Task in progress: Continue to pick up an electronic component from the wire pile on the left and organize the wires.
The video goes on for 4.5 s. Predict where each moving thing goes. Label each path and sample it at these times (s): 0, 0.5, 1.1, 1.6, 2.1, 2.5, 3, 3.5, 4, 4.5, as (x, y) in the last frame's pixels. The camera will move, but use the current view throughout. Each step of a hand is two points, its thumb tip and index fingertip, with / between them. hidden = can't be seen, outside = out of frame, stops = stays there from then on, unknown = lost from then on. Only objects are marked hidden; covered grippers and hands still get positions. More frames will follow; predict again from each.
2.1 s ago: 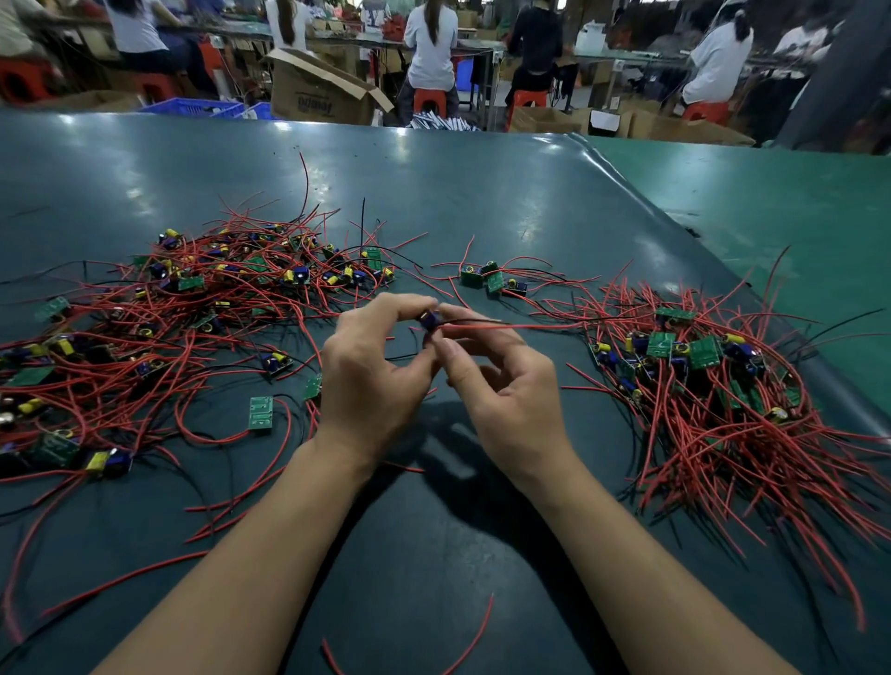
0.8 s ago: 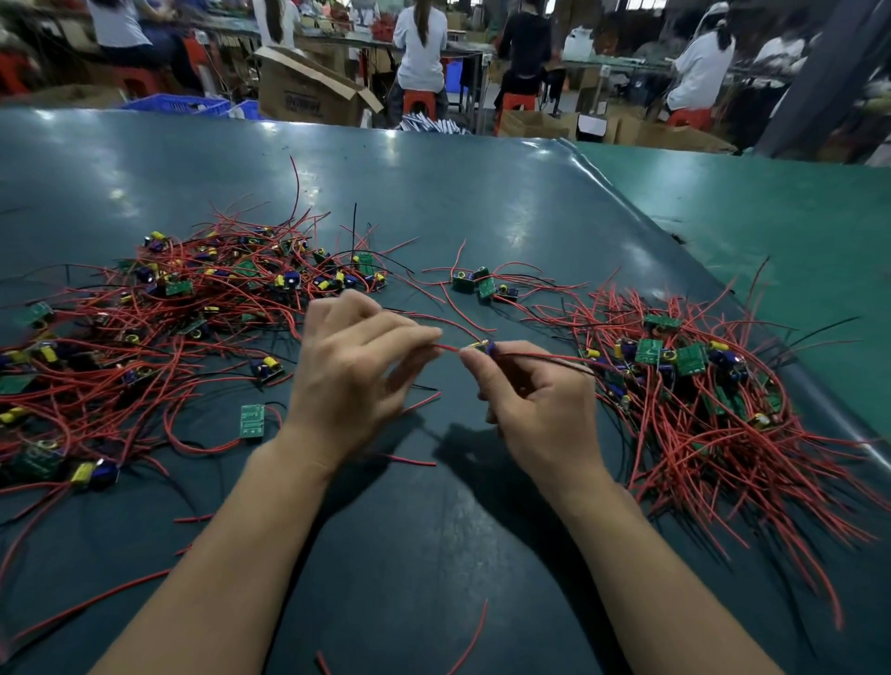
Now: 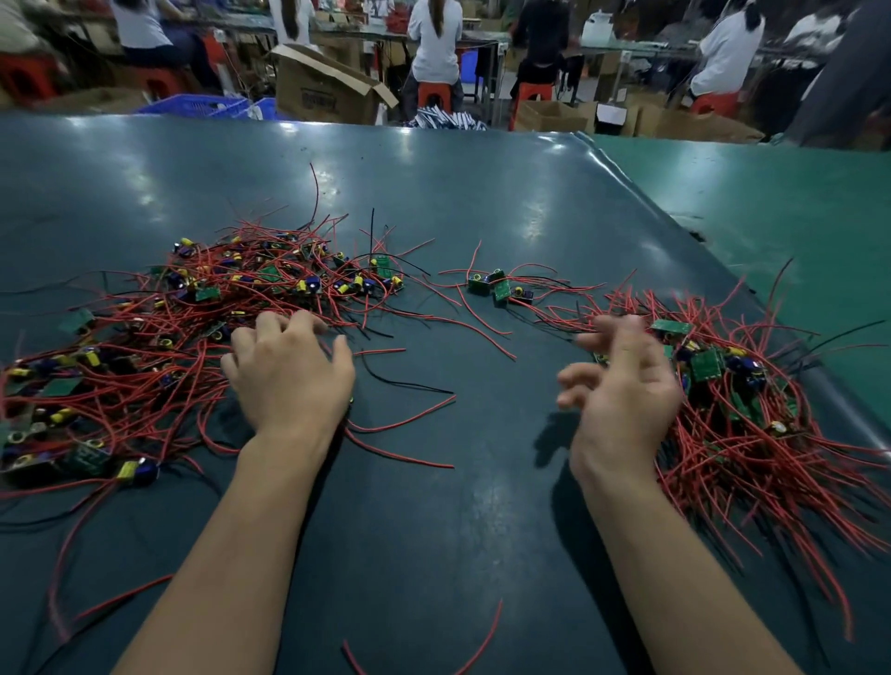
small circuit board with red and black wires: hidden (345, 401) (358, 288) (470, 350) (485, 358) (487, 357) (486, 364) (465, 355) stops
left hand: (338, 335)/(311, 327) (324, 333)/(323, 327) (377, 293)/(368, 292) (477, 349)/(461, 345) (471, 358)/(477, 343) (475, 363)/(459, 346) (492, 383)/(484, 361) (460, 364)/(458, 353) (462, 369)/(462, 357) (454, 366)/(452, 357)
right hand: (632, 319)/(598, 327) (596, 325)/(561, 340) (513, 345)/(496, 372) (481, 363)/(473, 354) (499, 359)/(506, 349) (503, 356)/(507, 341) (508, 347)/(494, 353) (554, 332)/(538, 336) (570, 332)/(549, 343) (584, 340)/(575, 331)

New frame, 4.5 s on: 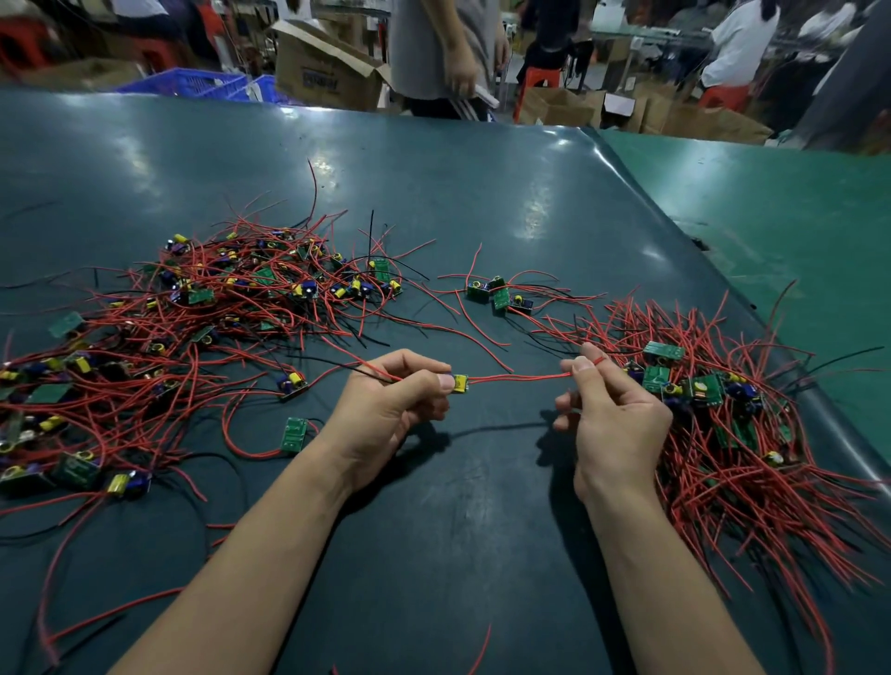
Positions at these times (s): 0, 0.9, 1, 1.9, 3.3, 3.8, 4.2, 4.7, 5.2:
small circuit board with red and black wires: (458, 383) (473, 388) (470, 384) (400, 336) (456, 434) (466, 427) (474, 415) (721, 390) (764, 439)
left hand: (448, 385)/(447, 377) (466, 395)/(465, 379) (462, 390)/(462, 376) (389, 317)/(386, 315) (491, 416)/(471, 438) (474, 386)/(499, 415) (468, 379)/(487, 367) (376, 349)/(375, 348) (350, 414)/(361, 387)
right hand: (581, 361)/(572, 352) (499, 375)/(486, 378) (512, 364)/(499, 369) (510, 372)/(510, 424) (593, 356)/(582, 387) (461, 417)/(459, 447) (469, 405)/(482, 425) (670, 338)/(642, 353) (593, 349)/(563, 363)

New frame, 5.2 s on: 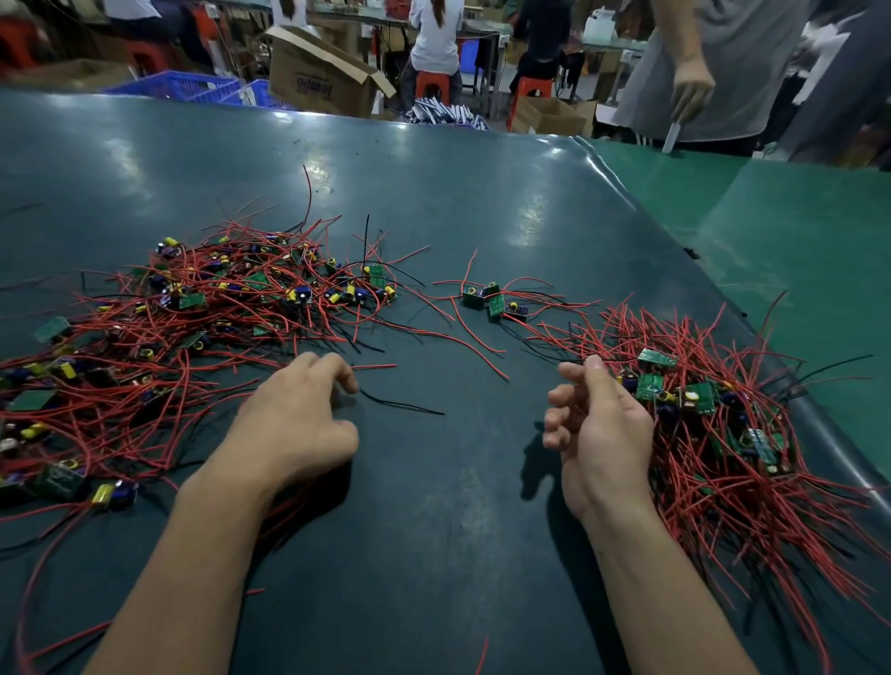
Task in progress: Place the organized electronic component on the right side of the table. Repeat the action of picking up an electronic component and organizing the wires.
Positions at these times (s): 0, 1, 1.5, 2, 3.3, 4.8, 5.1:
small circuit board with red and black wires: hidden (385, 405) (453, 411) (454, 416) (455, 394) (485, 444) (478, 462)
left hand: (345, 421)/(356, 394) (410, 405)/(398, 375) (454, 380)/(460, 393) (462, 393)/(456, 394) (469, 397)/(446, 384) (486, 454)/(467, 432) (484, 467)/(488, 440)
right hand: (590, 356)/(560, 369) (524, 372)/(503, 399) (469, 402)/(452, 392) (482, 391)/(484, 401) (571, 365)/(567, 355) (599, 348)/(567, 371) (572, 348)/(536, 364)

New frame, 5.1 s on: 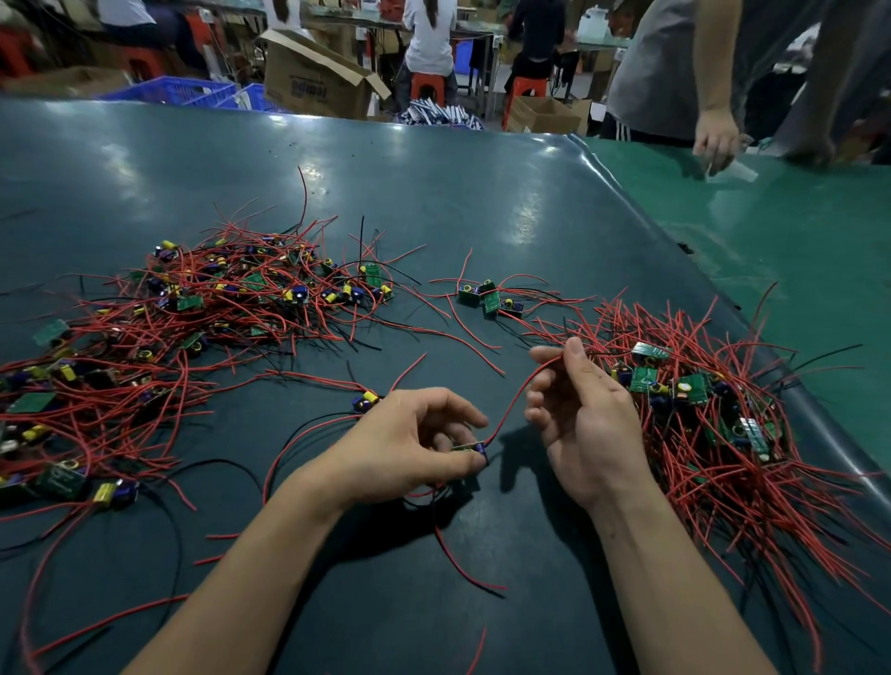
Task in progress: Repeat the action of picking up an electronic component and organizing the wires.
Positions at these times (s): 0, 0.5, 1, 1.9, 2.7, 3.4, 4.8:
small circuit board with red and black wires: (473, 451) (445, 372) (461, 380) (458, 379) (462, 381) (447, 376) (440, 368)
left hand: (481, 459)/(485, 432) (443, 367)/(436, 346) (474, 388)/(465, 374) (479, 390)/(459, 370) (483, 395)/(463, 377) (465, 392)/(447, 373) (451, 380)/(441, 363)
right hand: (566, 340)/(531, 356) (460, 403)/(447, 382) (495, 369)/(482, 368) (509, 357)/(472, 381) (537, 354)/(521, 358) (562, 346)/(561, 366) (588, 346)/(566, 354)

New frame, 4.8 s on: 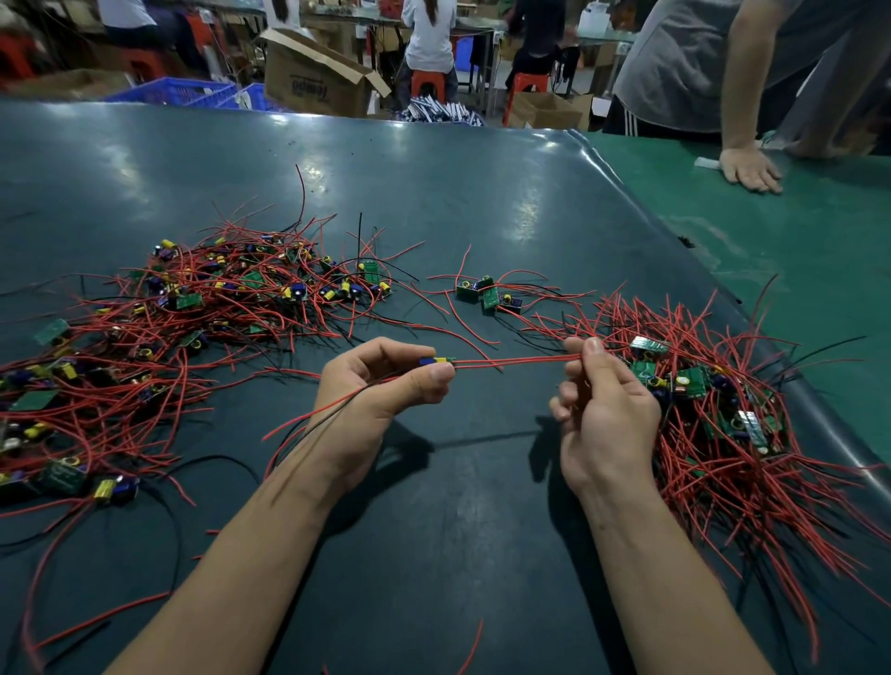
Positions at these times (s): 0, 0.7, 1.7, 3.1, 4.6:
small circuit board with red and black wires: (436, 363) (455, 383) (707, 390) stops
small circuit board with red and black wires: hidden hidden hidden (470, 373) (394, 334)
left hand: (446, 375)/(436, 358) (434, 353)/(456, 379) (368, 367)/(370, 347) (471, 378)/(469, 398) (382, 321)/(389, 335)
right hand: (584, 340)/(562, 348) (453, 389)/(449, 366) (646, 342)/(616, 352) (478, 379)/(485, 381) (544, 347)/(544, 363)

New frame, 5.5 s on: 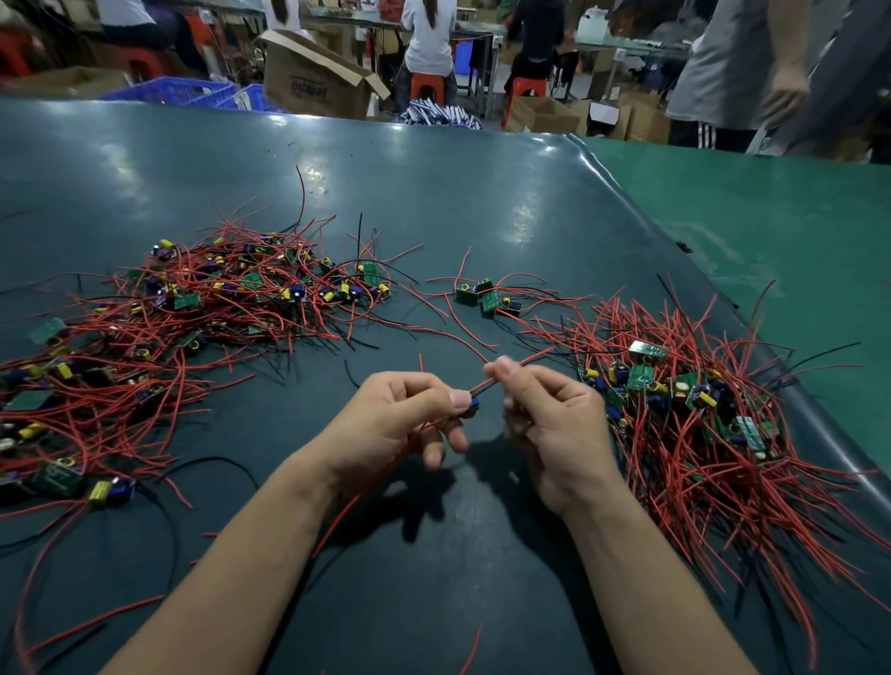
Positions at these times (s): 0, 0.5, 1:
small circuit board with red and black wires: (468, 405) (427, 368) (434, 414)
left hand: (473, 399)/(470, 418) (425, 367)/(430, 376) (424, 417)/(436, 393)
right hand: (499, 364)/(484, 379) (632, 342)/(606, 340) (454, 400)/(469, 459)

